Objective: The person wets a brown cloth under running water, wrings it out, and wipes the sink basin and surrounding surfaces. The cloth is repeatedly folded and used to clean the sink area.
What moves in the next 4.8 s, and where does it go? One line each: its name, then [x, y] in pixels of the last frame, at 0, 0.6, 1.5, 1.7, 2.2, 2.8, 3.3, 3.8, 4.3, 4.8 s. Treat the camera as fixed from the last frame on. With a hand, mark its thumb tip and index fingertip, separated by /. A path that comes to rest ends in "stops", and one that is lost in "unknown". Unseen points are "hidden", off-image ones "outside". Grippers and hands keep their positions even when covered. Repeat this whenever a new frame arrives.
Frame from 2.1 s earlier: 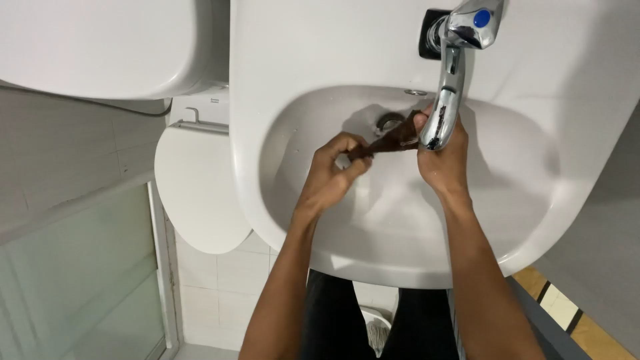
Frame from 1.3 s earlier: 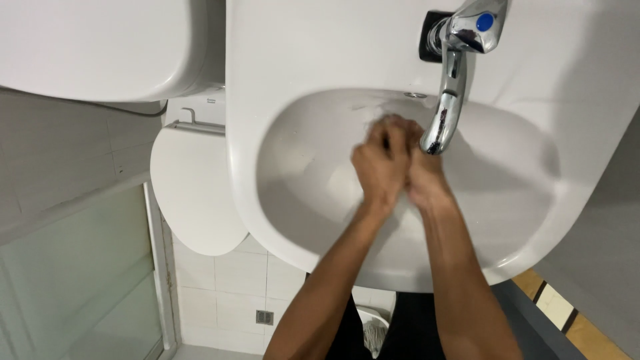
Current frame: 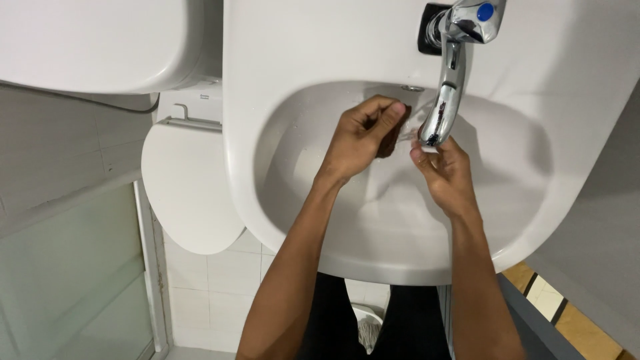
brown cloth: [391, 137] [406, 149] [411, 178] [416, 171] [410, 155] [402, 176] [418, 159] [435, 152] [423, 127] [391, 171]
left hand: [401, 106]/[411, 114] [408, 111]/[398, 113] [422, 109]/[408, 143] [410, 106]/[420, 123] [395, 110]/[397, 123] [376, 107]/[389, 133] [417, 114]/[413, 128] [406, 132]/[397, 132] [437, 139]/[430, 151] [371, 93]/[380, 120]
right hand: [412, 148]/[413, 139] [439, 136]/[431, 139] [416, 139]/[402, 157] [427, 134]/[419, 140] [434, 120]/[419, 129] [391, 115]/[381, 127] [434, 130]/[425, 138] [469, 145]/[468, 143] [439, 124]/[428, 128] [389, 133]/[376, 143]

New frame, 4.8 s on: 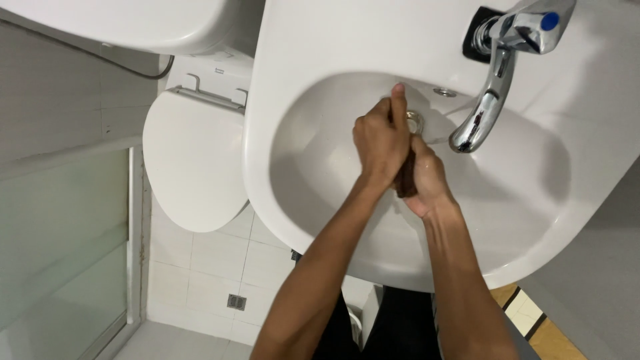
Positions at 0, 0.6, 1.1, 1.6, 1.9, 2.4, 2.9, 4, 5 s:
brown cloth: [406, 174] [389, 149] [438, 156] [449, 196] [456, 183] [428, 161] [388, 136] [411, 126] [427, 127]
left hand: [402, 91]/[404, 120] [450, 209]/[449, 167] [462, 177]/[441, 144] [442, 120]/[411, 101] [425, 100]/[414, 113] [360, 88]/[369, 119] [330, 87]/[343, 125] [455, 162]/[442, 133] [436, 140]/[415, 108]
right hand: [408, 135]/[393, 143] [408, 148]/[410, 143] [454, 155]/[437, 149] [494, 159]/[457, 145] [509, 168]/[469, 146] [504, 146]/[449, 137] [448, 133]/[428, 124] [449, 141]/[424, 114] [460, 149]/[441, 132]

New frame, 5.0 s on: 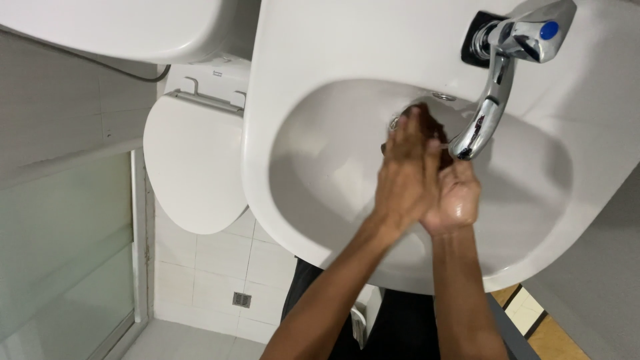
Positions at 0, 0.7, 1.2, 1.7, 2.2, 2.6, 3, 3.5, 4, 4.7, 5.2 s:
brown cloth: [428, 127] [444, 151] [462, 167] [447, 161] [423, 141] [430, 143] [433, 135] [433, 148] [421, 142] [397, 144] [393, 143]
left hand: [437, 142]/[415, 109] [404, 108]/[410, 141] [407, 99]/[398, 135] [387, 97]/[374, 128] [371, 96]/[363, 130] [430, 161]/[417, 143] [449, 169]/[438, 150] [401, 125]/[418, 129] [365, 125]/[383, 122] [335, 105]/[353, 107] [349, 107]/[334, 88]
right hand: [462, 149]/[442, 132] [512, 150]/[458, 125] [547, 183]/[535, 193] [540, 175]/[495, 159] [501, 152]/[462, 144] [469, 142]/[440, 128] [468, 143]/[447, 124] [484, 145]/[447, 132] [479, 143]/[458, 135] [464, 128]/[455, 115] [448, 129]/[424, 109]

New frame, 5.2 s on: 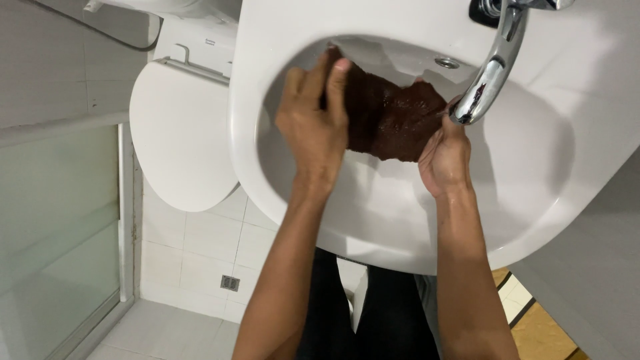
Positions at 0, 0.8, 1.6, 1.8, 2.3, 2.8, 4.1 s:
brown cloth: [388, 115] [405, 102] [403, 101] [402, 103] [411, 123] [422, 107] [425, 112]
left hand: [343, 71]/[328, 50] [413, 143]/[405, 128] [399, 144]/[398, 123] [393, 142]/[396, 129] [385, 133]/[403, 110] [391, 100]/[416, 104] [405, 108]/[419, 81]
right hand: [446, 103]/[422, 83] [476, 95]/[412, 91] [458, 113]/[422, 119] [436, 110]/[428, 122] [427, 116]/[422, 111] [436, 128]/[436, 116] [431, 123]/[471, 111]

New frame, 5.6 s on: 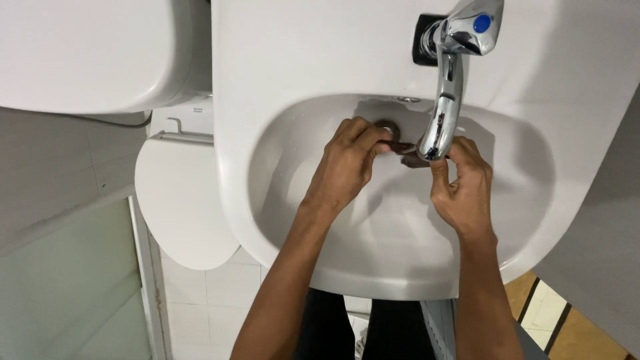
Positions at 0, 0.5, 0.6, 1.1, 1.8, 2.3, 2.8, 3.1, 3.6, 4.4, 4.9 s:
brown cloth: [408, 152] [413, 154] [414, 165] [405, 152] [402, 151] [397, 151] [400, 138] [394, 139] [389, 150] stops
left hand: [387, 143]/[390, 138] [400, 151]/[400, 144] [403, 148]/[402, 136] [394, 127]/[401, 138] [392, 134]/[393, 125] [376, 137]/[368, 121] [355, 130]/[383, 138] [378, 122]/[369, 107] [366, 139]/[362, 113] [380, 171]/[355, 116] [381, 173]/[349, 125]
right hand: [437, 149]/[429, 155] [454, 139]/[432, 163] [462, 136]/[435, 155] [424, 152]/[433, 135] [431, 143]/[433, 118] [436, 133]/[424, 132] [432, 138]/[420, 136] [443, 159]/[426, 152] [453, 137]/[413, 121] [396, 170]/[404, 130] [396, 191]/[410, 135]

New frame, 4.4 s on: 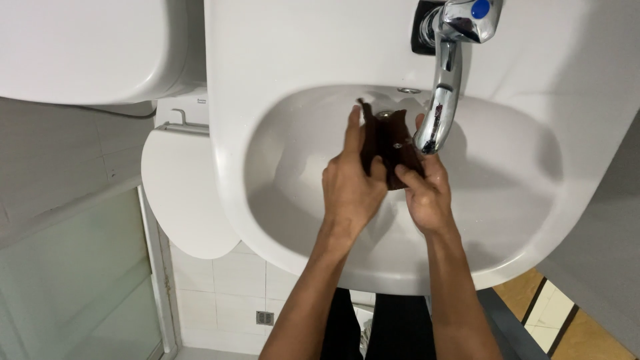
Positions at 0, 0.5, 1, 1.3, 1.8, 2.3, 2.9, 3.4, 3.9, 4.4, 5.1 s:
brown cloth: [390, 147] [389, 147] [397, 144] [399, 148] [389, 150] [392, 149] [406, 137] [399, 137] [396, 137] [383, 134] [397, 141]
left hand: [378, 164]/[353, 107] [379, 166]/[347, 117] [397, 183]/[376, 116] [381, 171]/[380, 118] [374, 144]/[374, 154] [376, 130]/[383, 134] [408, 94]/[408, 113] [381, 108]/[393, 106] [385, 117]/[394, 113] [369, 134]/[362, 119] [362, 135]/[371, 133]
right hand: [395, 164]/[404, 122] [396, 185]/[411, 127] [402, 198]/[408, 131] [419, 200]/[405, 138] [418, 158]/[404, 115] [407, 167]/[409, 122] [404, 159]/[412, 140] [412, 170]/[418, 148] [422, 148]/[419, 116] [395, 135]/[400, 125] [432, 150]/[425, 150]

